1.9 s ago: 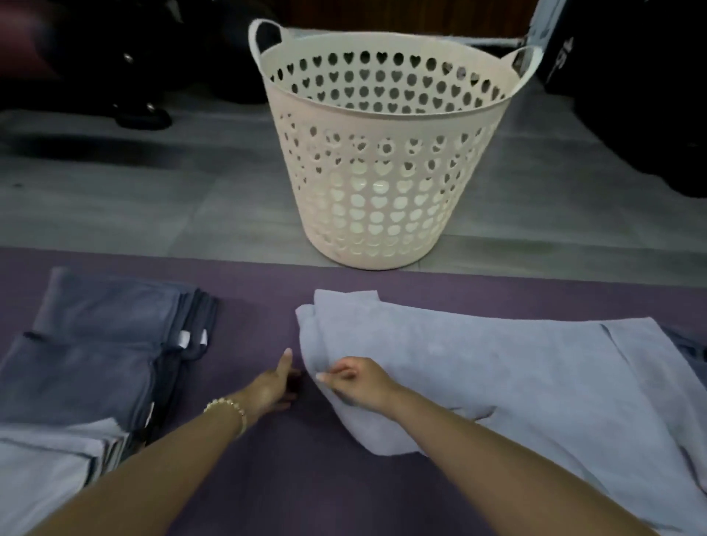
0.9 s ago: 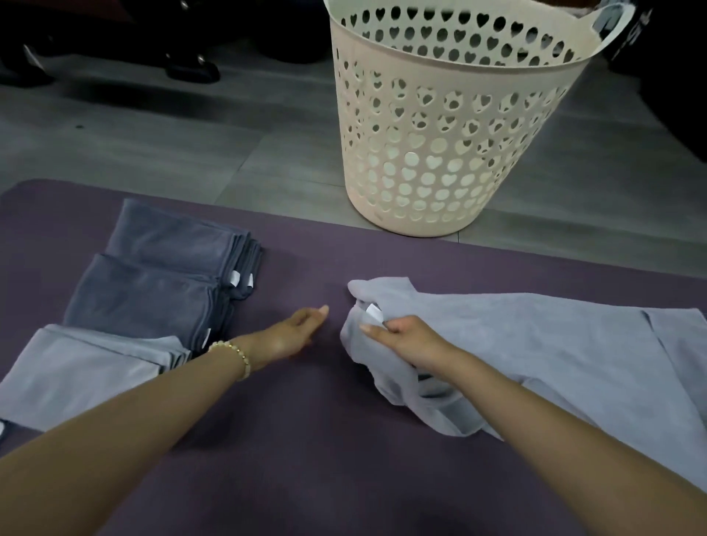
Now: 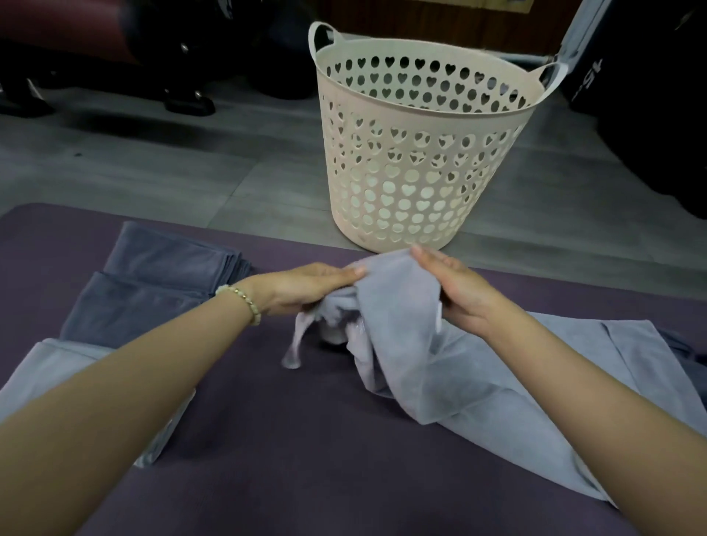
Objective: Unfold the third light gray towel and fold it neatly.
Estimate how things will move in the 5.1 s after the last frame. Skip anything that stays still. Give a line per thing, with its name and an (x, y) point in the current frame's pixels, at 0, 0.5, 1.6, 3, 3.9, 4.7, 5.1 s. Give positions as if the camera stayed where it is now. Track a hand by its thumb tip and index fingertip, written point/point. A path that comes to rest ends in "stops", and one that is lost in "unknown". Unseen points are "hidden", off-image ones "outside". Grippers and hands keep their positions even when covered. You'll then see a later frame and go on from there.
light gray towel with logo: (486, 376) (485, 385) (608, 392) (553, 367) (363, 428) (368, 404) (369, 389)
left hand: (374, 272)/(371, 302) (382, 288)/(386, 309) (648, 280)/(647, 285) (544, 296)/(542, 308) (321, 335)/(318, 362) (354, 298)/(358, 313) (381, 262)/(395, 283)
right hand: (407, 249)/(391, 258) (393, 285)/(393, 299) outside (598, 291)/(578, 305) (385, 334)/(407, 331) (391, 312)/(395, 323) (383, 270)/(382, 271)

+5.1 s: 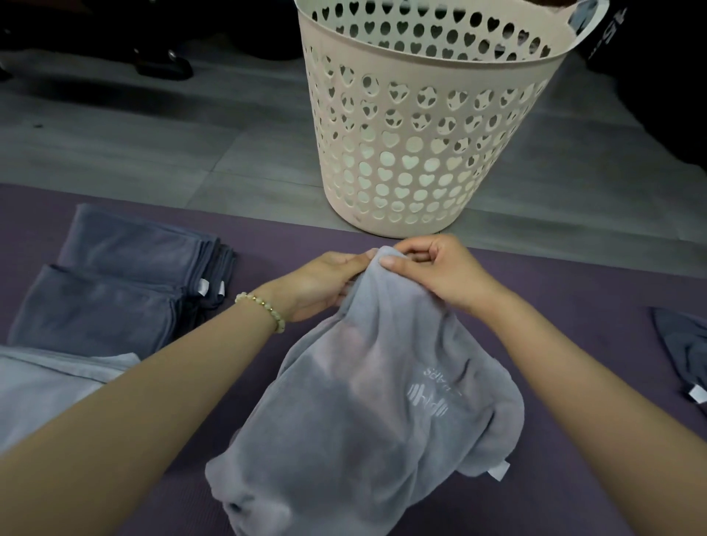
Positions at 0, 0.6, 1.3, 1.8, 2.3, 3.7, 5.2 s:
light gray towel with logo: (365, 403) (361, 412) (321, 417) (343, 408) (343, 403) outside (402, 336)
left hand: (378, 251)/(395, 275) (385, 269)/(398, 279) (357, 264)/(351, 278) (382, 310)/(377, 327) (366, 291)/(353, 313) outside (334, 223)/(324, 212)
right hand: (381, 261)/(379, 262) (383, 253)/(387, 256) (424, 338)/(425, 342) (406, 314)/(409, 319) (402, 313)/(408, 317) outside (513, 253)/(511, 247)

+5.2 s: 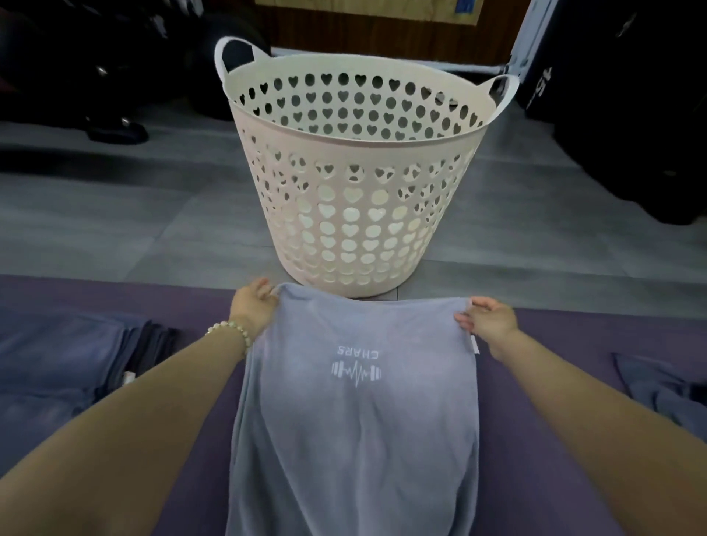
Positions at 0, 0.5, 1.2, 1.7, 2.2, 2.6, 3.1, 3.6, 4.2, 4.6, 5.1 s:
light gray towel with logo: (359, 414) (352, 459) (348, 463) (351, 436) (348, 445) (350, 482) (352, 486) (355, 460) (353, 468) (353, 484) (351, 496)
left hand: (278, 295)/(269, 282) (281, 469)/(261, 417) (240, 494)/(247, 495) (356, 511)/(319, 469) (273, 471)/(263, 497) outside outside (237, 446)/(233, 462) (246, 470)/(235, 485) outside outside
right hand: (468, 310)/(465, 303) (457, 502)/(470, 493) outside/(371, 530) (376, 472)/(360, 489) (428, 444)/(435, 471) outside outside (488, 464)/(492, 468) (478, 476)/(484, 484) outside outside

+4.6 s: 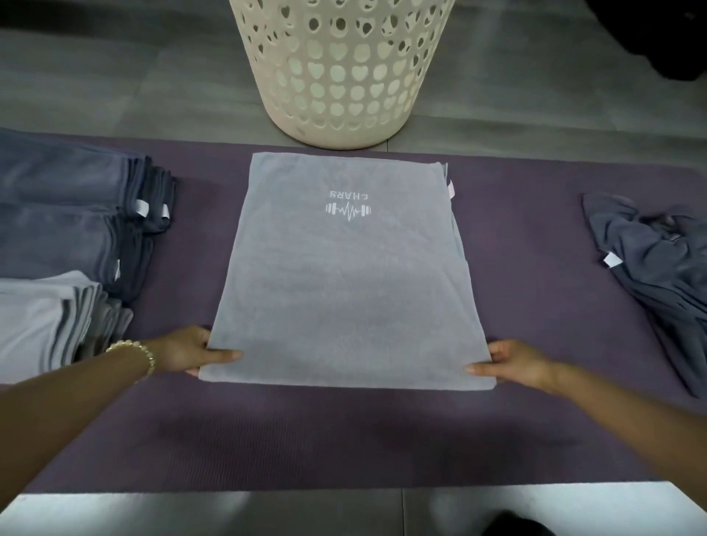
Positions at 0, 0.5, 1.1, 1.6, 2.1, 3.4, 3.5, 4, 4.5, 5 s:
light gray towel with logo: (348, 274) (346, 276) (349, 268) (353, 250) (353, 227) (347, 285) stops
left hand: (249, 357)/(240, 357) (310, 370)/(305, 348) (335, 356)/(327, 359) (296, 287)/(258, 284) (268, 236)/(221, 232) (259, 247)/(240, 237) (259, 238)/(240, 226) (257, 218)/(248, 217) (244, 206)/(243, 210) (256, 207)/(230, 191)
right hand: (461, 372)/(460, 363) (404, 376)/(407, 363) (369, 385)/(368, 369) (420, 325)/(424, 320) (443, 251)/(467, 246) (447, 254)/(460, 241) (445, 242)/(454, 233) (438, 223)/(452, 215) (450, 219)/(452, 223) (443, 211)/(451, 207)

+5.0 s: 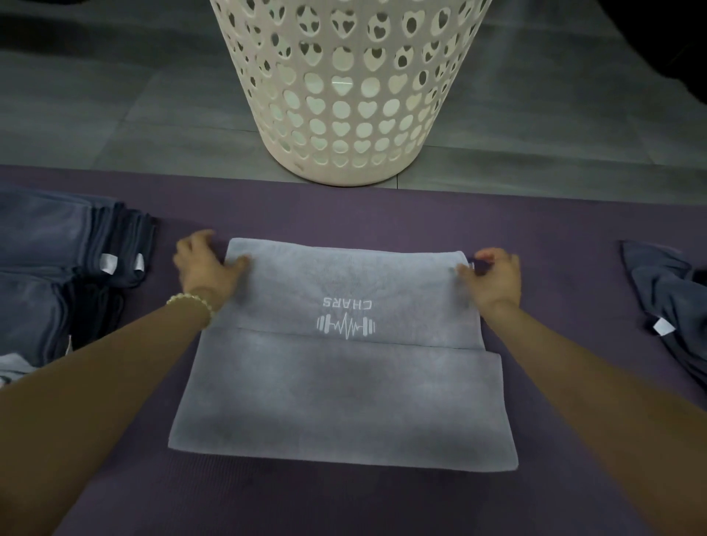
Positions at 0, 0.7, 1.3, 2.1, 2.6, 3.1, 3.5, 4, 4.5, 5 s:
light gray towel with logo: (347, 351) (347, 338) (351, 316) (350, 316) (348, 318) (348, 318) (352, 318) (368, 323) (386, 319) (413, 321)
left hand: (244, 258)/(215, 239) (241, 292)/(250, 298) (232, 254)/(233, 259) (229, 331)/(226, 337) (315, 350)/(301, 309) (294, 350)/(278, 304) (228, 329)/(195, 305) (267, 318)/(259, 277) (315, 287)/(316, 264) (378, 296)/(365, 257)
right hand: (462, 265)/(472, 260) (460, 305)/(459, 303) (464, 257)/(467, 258) (465, 356)/(468, 359) (380, 339)/(388, 306) (437, 355)/(446, 315) (410, 349)/(414, 306) (267, 290)/(269, 280) (378, 281)/(372, 262) (432, 287)/(430, 287)

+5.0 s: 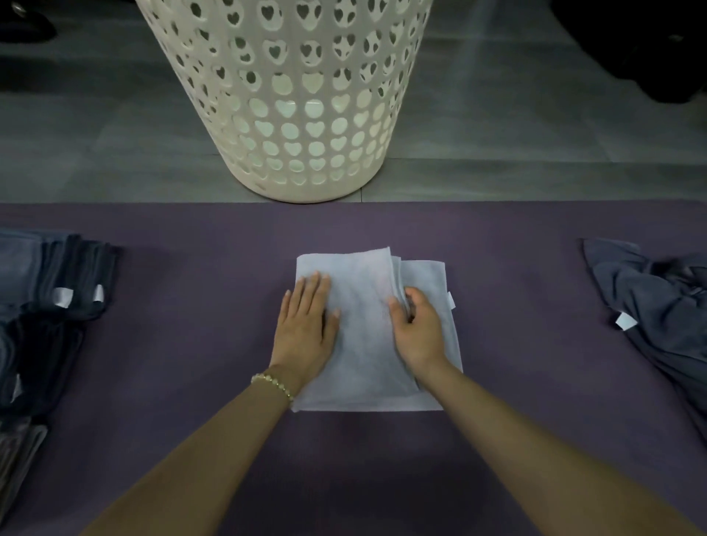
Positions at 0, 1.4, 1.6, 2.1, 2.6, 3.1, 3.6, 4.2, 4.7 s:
light gray towel with logo: (373, 334) (391, 333) (391, 333) (391, 333) (386, 331) (381, 333) (369, 327) (365, 284) (367, 371)
left hand: (336, 311)/(324, 273) (362, 296)/(350, 261) (360, 300)/(352, 266) (374, 352)/(355, 313) (344, 311)/(336, 321) (338, 315)/(330, 325) (324, 293)/(330, 308) (308, 260)/(313, 288) (313, 331)/(302, 366)
right hand: (392, 297)/(391, 298) (413, 283)/(421, 257) (425, 284)/(438, 259) (421, 351)/(423, 310) (420, 315)/(438, 322) (412, 314)/(430, 319) (401, 294)/(395, 304) (416, 282)/(409, 293) (414, 352)/(409, 350)

